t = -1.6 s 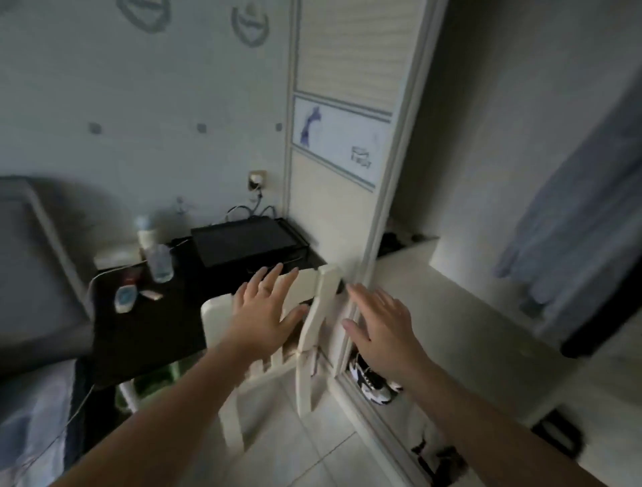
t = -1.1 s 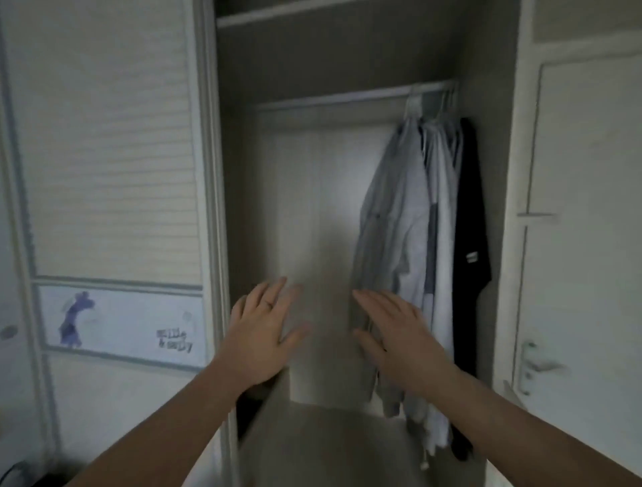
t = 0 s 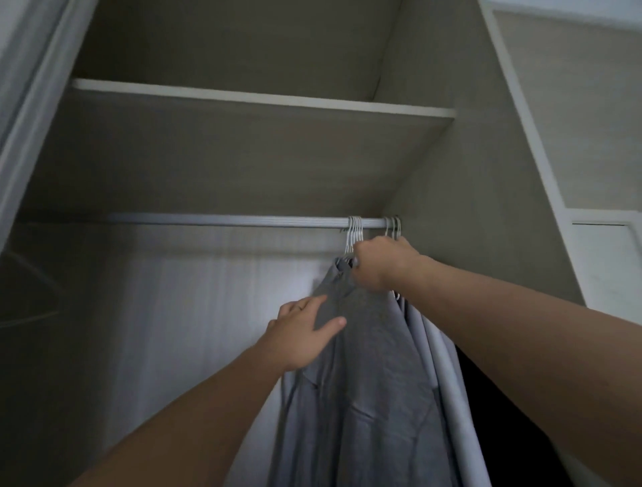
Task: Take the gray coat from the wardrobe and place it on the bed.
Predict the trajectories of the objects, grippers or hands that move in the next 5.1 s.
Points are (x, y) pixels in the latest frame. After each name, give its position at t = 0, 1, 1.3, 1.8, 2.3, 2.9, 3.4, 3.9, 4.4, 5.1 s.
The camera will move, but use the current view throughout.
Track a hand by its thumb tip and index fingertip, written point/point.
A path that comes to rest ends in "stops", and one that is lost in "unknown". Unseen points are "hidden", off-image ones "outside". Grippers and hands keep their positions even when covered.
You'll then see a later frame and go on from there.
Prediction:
gray zip-up coat on hanger: (356, 392) (344, 380) (337, 372) (390, 371) hidden hidden hidden hidden hidden hidden
left hand: (341, 317)/(327, 291) (332, 318)/(329, 289) (330, 319)/(316, 284) (332, 262)/(306, 240) outside unknown
right hand: (356, 264)/(361, 260) (331, 256)/(339, 256) (324, 234)/(337, 241) (408, 200)/(434, 205) unknown

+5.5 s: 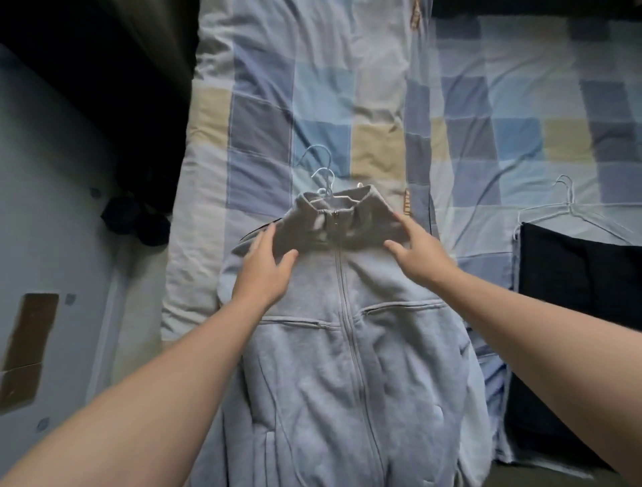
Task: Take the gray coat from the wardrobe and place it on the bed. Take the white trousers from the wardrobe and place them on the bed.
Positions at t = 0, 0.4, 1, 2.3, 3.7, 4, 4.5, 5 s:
gray zip-up coat on hanger: (346, 346) (309, 362) stops
left hand: (292, 249)/(271, 225) (346, 303)/(323, 246) outside unknown
right hand: (386, 243)/(394, 215) (440, 279)/(456, 238) outside unknown

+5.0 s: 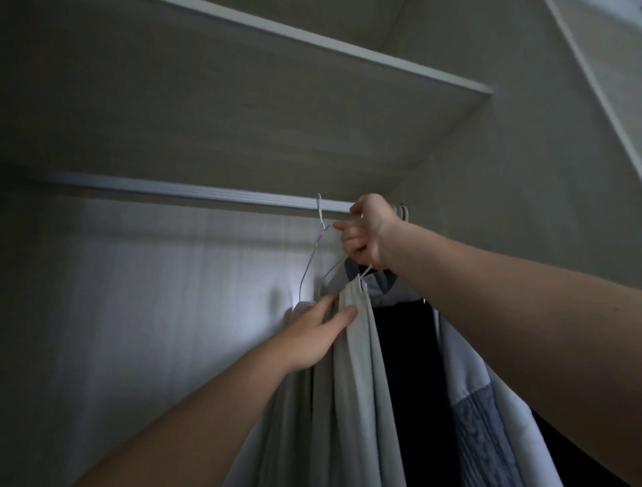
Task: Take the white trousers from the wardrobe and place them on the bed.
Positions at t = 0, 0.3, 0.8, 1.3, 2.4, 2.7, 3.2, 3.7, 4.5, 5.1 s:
white trousers on hanger: (336, 392) (320, 382) (436, 406) hidden hidden hidden hidden hidden hidden hidden
left hand: (355, 303)/(347, 288) (341, 290)/(330, 267) (410, 217)/(369, 184) outside unknown
right hand: (348, 215)/(332, 224) (349, 202)/(345, 205) (572, 178)/(563, 198) unknown

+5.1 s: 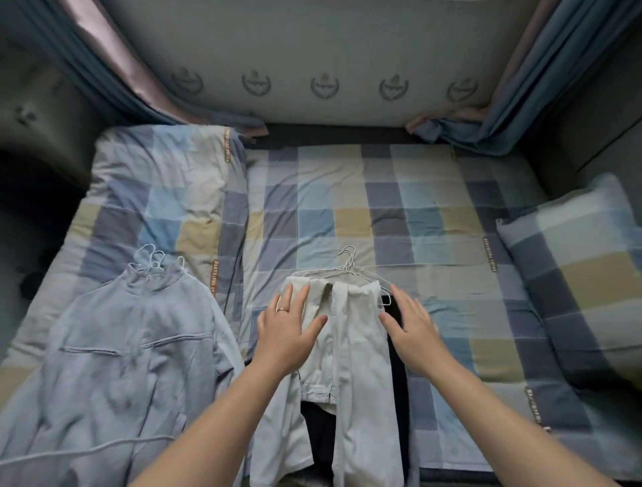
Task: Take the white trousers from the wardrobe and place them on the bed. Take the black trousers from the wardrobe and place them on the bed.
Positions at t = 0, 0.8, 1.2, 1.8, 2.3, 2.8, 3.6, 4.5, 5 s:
left hand: (321, 312)/(306, 282) outside unknown
right hand: (382, 310)/(391, 282) (290, 486)/(267, 424) outside unknown

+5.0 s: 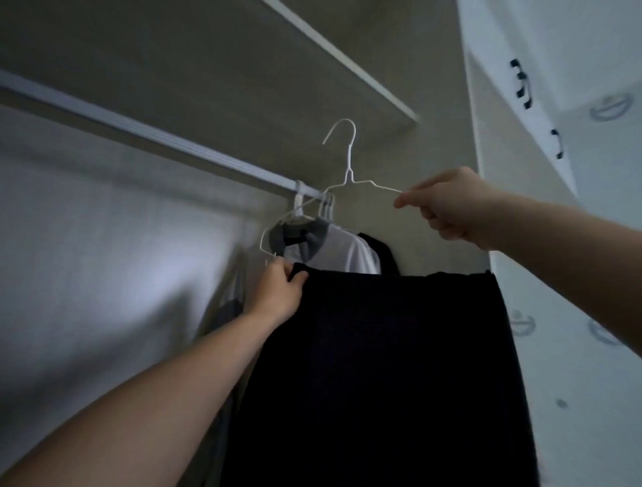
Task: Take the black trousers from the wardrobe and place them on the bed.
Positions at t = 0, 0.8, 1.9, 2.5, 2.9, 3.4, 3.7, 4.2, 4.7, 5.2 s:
left hand: (302, 269)/(296, 275) outside unknown

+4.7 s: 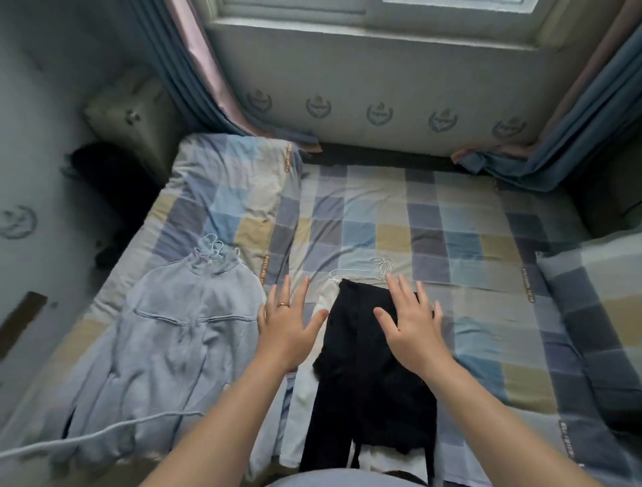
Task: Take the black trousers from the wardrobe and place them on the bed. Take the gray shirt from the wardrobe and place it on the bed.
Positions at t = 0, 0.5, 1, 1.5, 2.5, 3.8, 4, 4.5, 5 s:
left hand: (321, 308)/(304, 276) (264, 405)/(219, 378) outside unknown
right hand: (379, 307)/(389, 273) (305, 381)/(298, 333) outside unknown

